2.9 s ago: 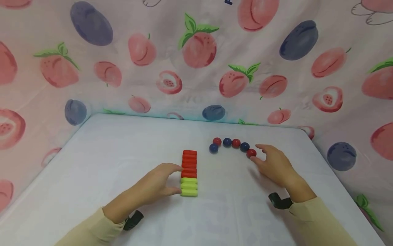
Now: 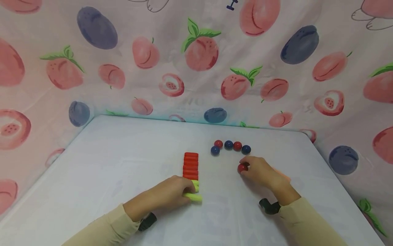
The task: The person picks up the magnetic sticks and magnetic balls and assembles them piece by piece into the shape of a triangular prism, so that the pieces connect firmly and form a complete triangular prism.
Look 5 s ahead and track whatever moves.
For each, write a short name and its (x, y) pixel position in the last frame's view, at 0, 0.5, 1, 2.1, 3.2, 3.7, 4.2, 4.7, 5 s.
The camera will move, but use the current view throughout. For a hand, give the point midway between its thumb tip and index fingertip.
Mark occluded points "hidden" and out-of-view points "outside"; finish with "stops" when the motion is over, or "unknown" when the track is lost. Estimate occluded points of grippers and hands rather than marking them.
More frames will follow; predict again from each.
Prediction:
red magnetic ball: (243, 169) (238, 171) (228, 174) (227, 176) (237, 174) stops
yellow-green magnetic stick: (193, 197) (197, 181) (205, 177) (215, 174) (229, 172) stops
blue magnetic ball: (215, 150) (215, 150) (215, 150) (215, 150) (215, 151) (212, 155) (210, 157) (212, 158) (213, 161)
left hand: (193, 198) (198, 183) (205, 178) (214, 174) (217, 151) (216, 153) (213, 159) (215, 159) (217, 163)
right hand: (241, 168) (235, 170) (225, 174) (219, 176) (229, 175) (232, 174) stops

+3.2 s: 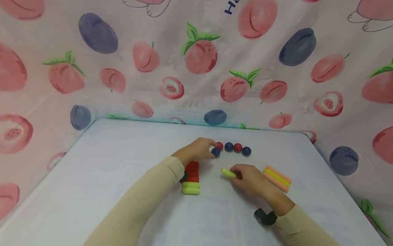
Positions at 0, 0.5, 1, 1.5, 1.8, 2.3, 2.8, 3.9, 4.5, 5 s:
blue magnetic ball: (216, 152) (213, 157) (211, 159) (212, 159) (213, 162) (216, 167) (219, 169) (221, 173) (220, 173) (229, 167)
left hand: (217, 152) (216, 154) (213, 160) (215, 161) (217, 165) (220, 169) (222, 171) (223, 174) (210, 167) (197, 177)

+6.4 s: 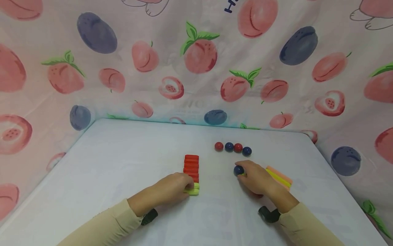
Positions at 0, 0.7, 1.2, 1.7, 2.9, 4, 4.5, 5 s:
red magnetic ball: (257, 193) (256, 194) (255, 195) (255, 194) (254, 194) (248, 197) stops
yellow-green magnetic stick: hidden (247, 173) (247, 177) (247, 180) (247, 183) (244, 185) stops
yellow-green magnetic stick: (192, 193) (192, 194) (196, 195) (216, 178) (229, 172) stops
left hand: (191, 193) (191, 195) (196, 196) (216, 179) (228, 172) (229, 173) (228, 172) (220, 154)

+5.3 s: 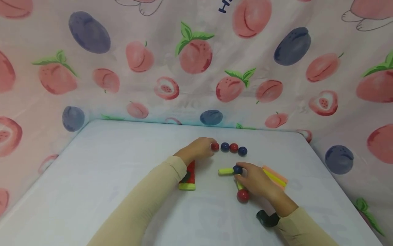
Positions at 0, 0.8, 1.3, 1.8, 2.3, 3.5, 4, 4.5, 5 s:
red magnetic ball: (243, 196) (243, 196) (243, 196) (239, 197) (237, 196) (235, 193) (228, 190) (226, 188) (224, 188)
yellow-green magnetic stick: (239, 184) (239, 184) (239, 184) (238, 183) (238, 182) (236, 180) (232, 181) stops
red magnetic ball: (215, 147) (218, 158) (216, 162) (213, 166) (216, 169) (214, 168) (216, 172) (216, 169) (216, 168)
left hand: (216, 149) (220, 153) (218, 161) (215, 166) (217, 169) (216, 168) (218, 171) (218, 169) (212, 165)
right hand: (236, 170) (236, 170) (237, 169) (239, 169) (239, 170) (234, 187) (228, 184) (241, 170) (240, 173)

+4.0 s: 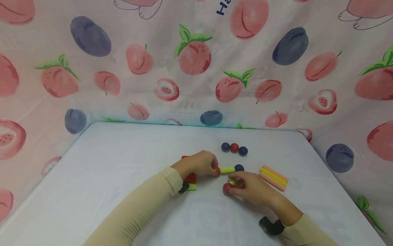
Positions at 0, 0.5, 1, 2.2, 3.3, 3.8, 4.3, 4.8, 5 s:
yellow-green magnetic stick: (192, 187) (192, 187) (192, 187) (189, 187) (193, 192) (198, 192) (198, 193) (198, 194) (202, 192)
left hand: (218, 171) (218, 169) (213, 165) (188, 190) (196, 191) (201, 192) stops
right hand: (229, 184) (241, 170) stops

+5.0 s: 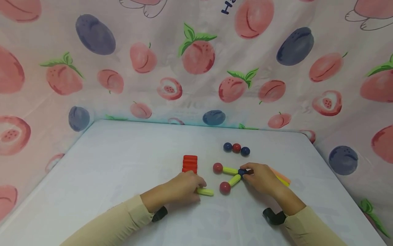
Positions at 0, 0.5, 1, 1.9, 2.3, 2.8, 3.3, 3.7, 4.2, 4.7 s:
yellow-green magnetic stick: (204, 192) (205, 195) (205, 194) (205, 193) (209, 191) (217, 177) (220, 178) stops
left hand: (203, 192) (201, 193) (202, 191) (206, 190) (211, 191) (219, 175) (223, 177) stops

